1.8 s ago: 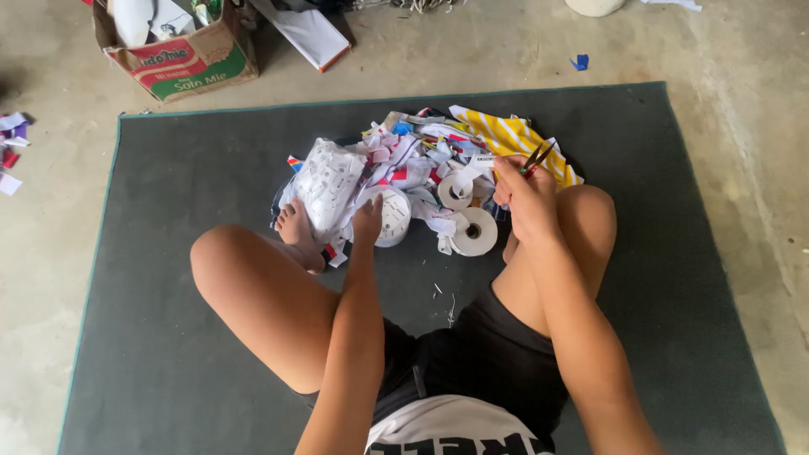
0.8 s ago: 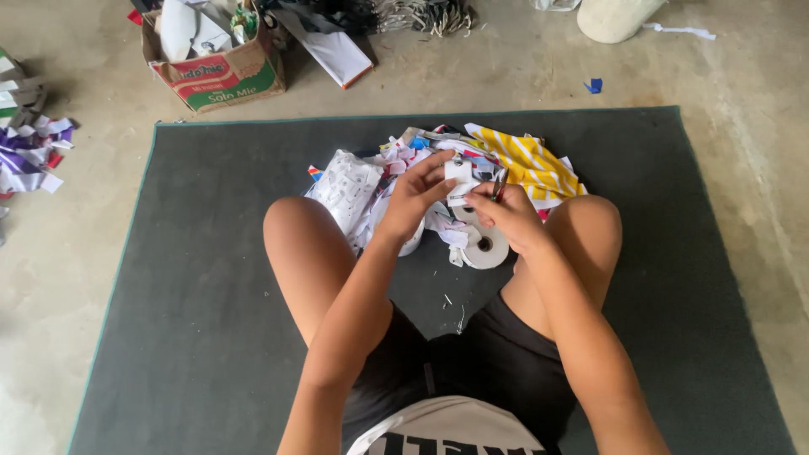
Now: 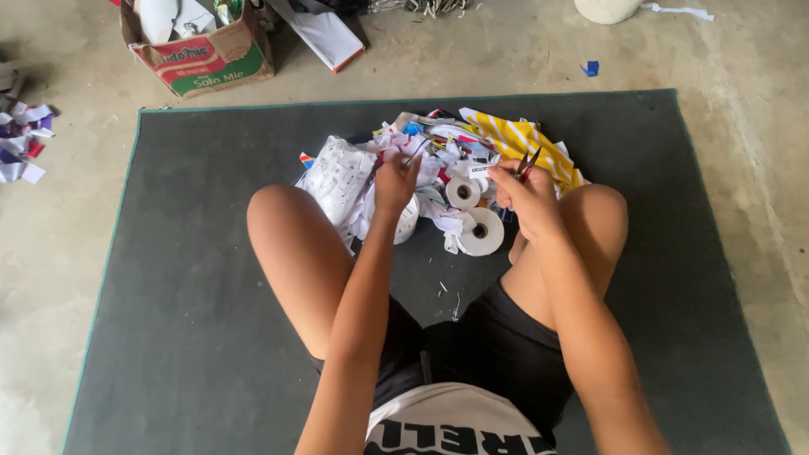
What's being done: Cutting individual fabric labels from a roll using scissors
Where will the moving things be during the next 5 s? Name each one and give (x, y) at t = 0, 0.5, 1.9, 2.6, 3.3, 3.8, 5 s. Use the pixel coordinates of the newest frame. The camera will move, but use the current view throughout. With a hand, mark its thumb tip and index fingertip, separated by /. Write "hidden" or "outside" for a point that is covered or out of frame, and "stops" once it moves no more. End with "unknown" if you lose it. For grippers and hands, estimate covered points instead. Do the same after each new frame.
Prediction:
small black thread scissors: (526, 164) (524, 165) (485, 198) (494, 173) (485, 182) stops
white printed label strip: (479, 171) (476, 170) (441, 175) (453, 192) (461, 200) stops
left hand: (423, 157)/(414, 159) (417, 197)/(397, 195) (437, 175)/(419, 136) (459, 194)/(448, 145) (467, 198)/(466, 168) stops
right hand: (490, 169)/(490, 172) (486, 168)/(484, 170) (458, 200)/(458, 205) (480, 177)/(500, 188) (487, 189)/(496, 188) stops

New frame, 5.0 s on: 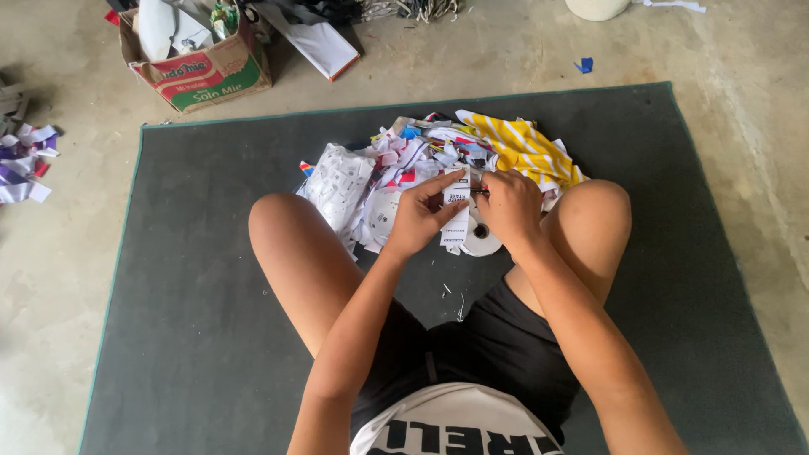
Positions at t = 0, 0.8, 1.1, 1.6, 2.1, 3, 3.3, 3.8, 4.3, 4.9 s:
small black thread scissors: (479, 190) (479, 190) (479, 191) (477, 191) (476, 192) (473, 192) (475, 193) (474, 192) (502, 167) (530, 153)
white printed label strip: (455, 209) (456, 208) (456, 209) (456, 205) (456, 207) (458, 207) (458, 207) (459, 207) (456, 202) (482, 164)
left hand: (462, 205)/(459, 176) (463, 206)/(461, 177) (464, 206)/(462, 172) (466, 207)/(463, 170) (466, 209)/(463, 172) (467, 210)/(464, 173) (467, 210)/(464, 173) (468, 212)/(465, 173) (463, 209)/(460, 170) (432, 183)/(425, 155)
right hand: (483, 193)/(489, 191) (482, 193)/(487, 192) (482, 195)/(485, 191) (481, 197)/(485, 191) (482, 198)/(485, 191) (481, 198)/(483, 190) (480, 196)/(484, 191) (480, 198)/(484, 192) (473, 167)/(476, 180) (492, 161)/(492, 164)

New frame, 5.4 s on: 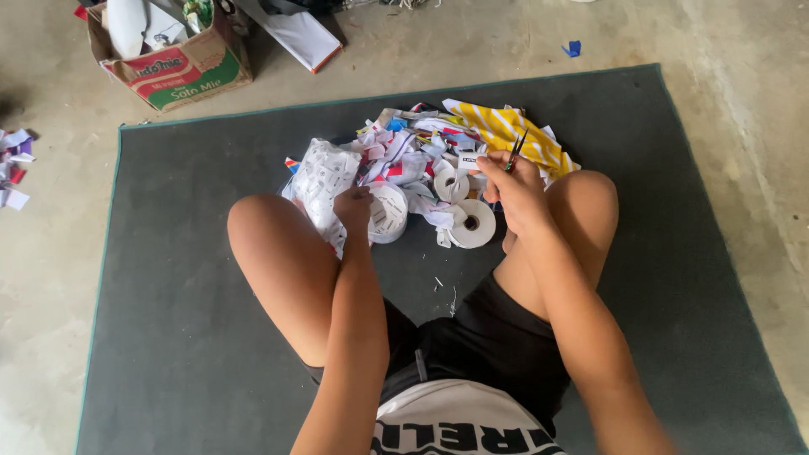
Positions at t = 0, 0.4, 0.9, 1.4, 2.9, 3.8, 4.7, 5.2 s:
small black thread scissors: (516, 150) (514, 155) (511, 154) (497, 160) (464, 183) (463, 189) stops
white printed label strip: (470, 161) (469, 165) (466, 163) (457, 174) (426, 201) (430, 206) (439, 214) (439, 214)
left hand: (371, 196)/(369, 189) (361, 172)/(368, 184) (372, 177)/(372, 193) (457, 173)/(435, 136) (432, 198)/(428, 156) (438, 205)/(436, 168) (447, 208)/(450, 179) (444, 206)/(447, 181)
right hand: (479, 160)/(481, 163) (479, 163)/(481, 165) (475, 162)/(478, 164) (466, 169)/(468, 169) (445, 187)/(475, 197) (466, 197)/(481, 198) (465, 194)/(473, 198) (462, 193)/(470, 197)

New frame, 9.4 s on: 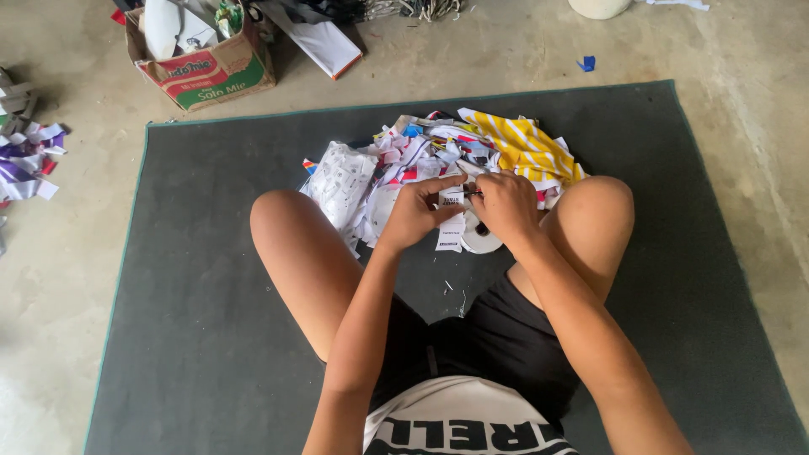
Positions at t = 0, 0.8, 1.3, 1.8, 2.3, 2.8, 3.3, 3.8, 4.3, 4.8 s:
small black thread scissors: (473, 192) (472, 193) (471, 192) (472, 193) (472, 193) (472, 193) (481, 186) (490, 171) (525, 155) (522, 158)
white printed label strip: (451, 215) (451, 207) (452, 209) (453, 210) (453, 210) (454, 210) (449, 204) (457, 209) (485, 168) (482, 169)
left hand: (461, 209)/(464, 176) (462, 210)/(465, 177) (463, 211)/(466, 178) (462, 211)/(465, 179) (465, 213)/(468, 180) (464, 212)/(467, 181) (456, 209)/(457, 175) (465, 215)/(467, 175) (414, 186)/(406, 167) (393, 209)/(385, 198)
right hand: (478, 194)/(485, 196) (478, 196)/(483, 193) (479, 197)/(483, 195) (479, 197)/(483, 194) (478, 198)/(482, 195) (477, 199)/(480, 195) (481, 191)/(492, 191) (463, 184)/(464, 186) (489, 166)/(493, 166) (489, 167)/(495, 166)

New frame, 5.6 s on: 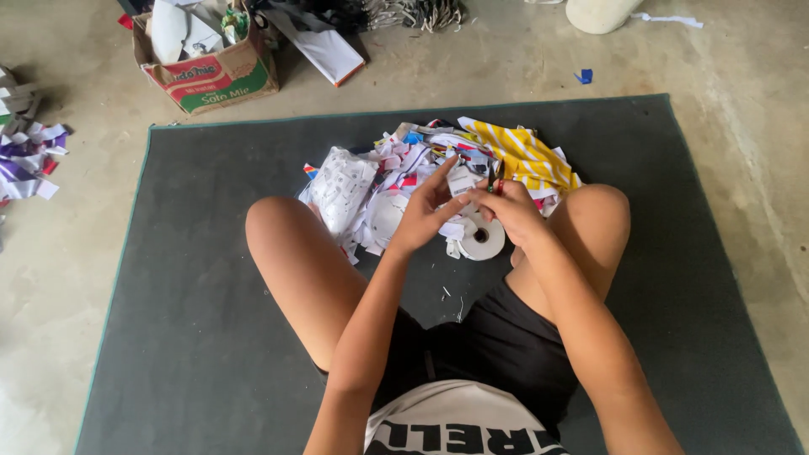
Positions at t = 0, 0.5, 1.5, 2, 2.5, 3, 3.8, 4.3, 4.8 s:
small black thread scissors: (494, 178) (478, 204) (493, 185) (491, 192) (500, 186) (487, 196) stops
white printed label strip: (463, 185) (443, 195) (459, 194) (457, 202) (452, 195) (464, 211) stops
left hand: (466, 199)/(454, 158) (443, 192)/(439, 154) (454, 188)/(465, 170) (434, 181)/(438, 156) (454, 201)/(448, 161) (470, 214)/(477, 182) (469, 212)/(472, 181) stops
right hand: (470, 189)/(474, 188) (455, 220)/(462, 219) (473, 193)/(472, 190) (466, 209)/(468, 207) (479, 183)/(497, 193) (491, 199)/(499, 200) (487, 199)/(494, 198) stops

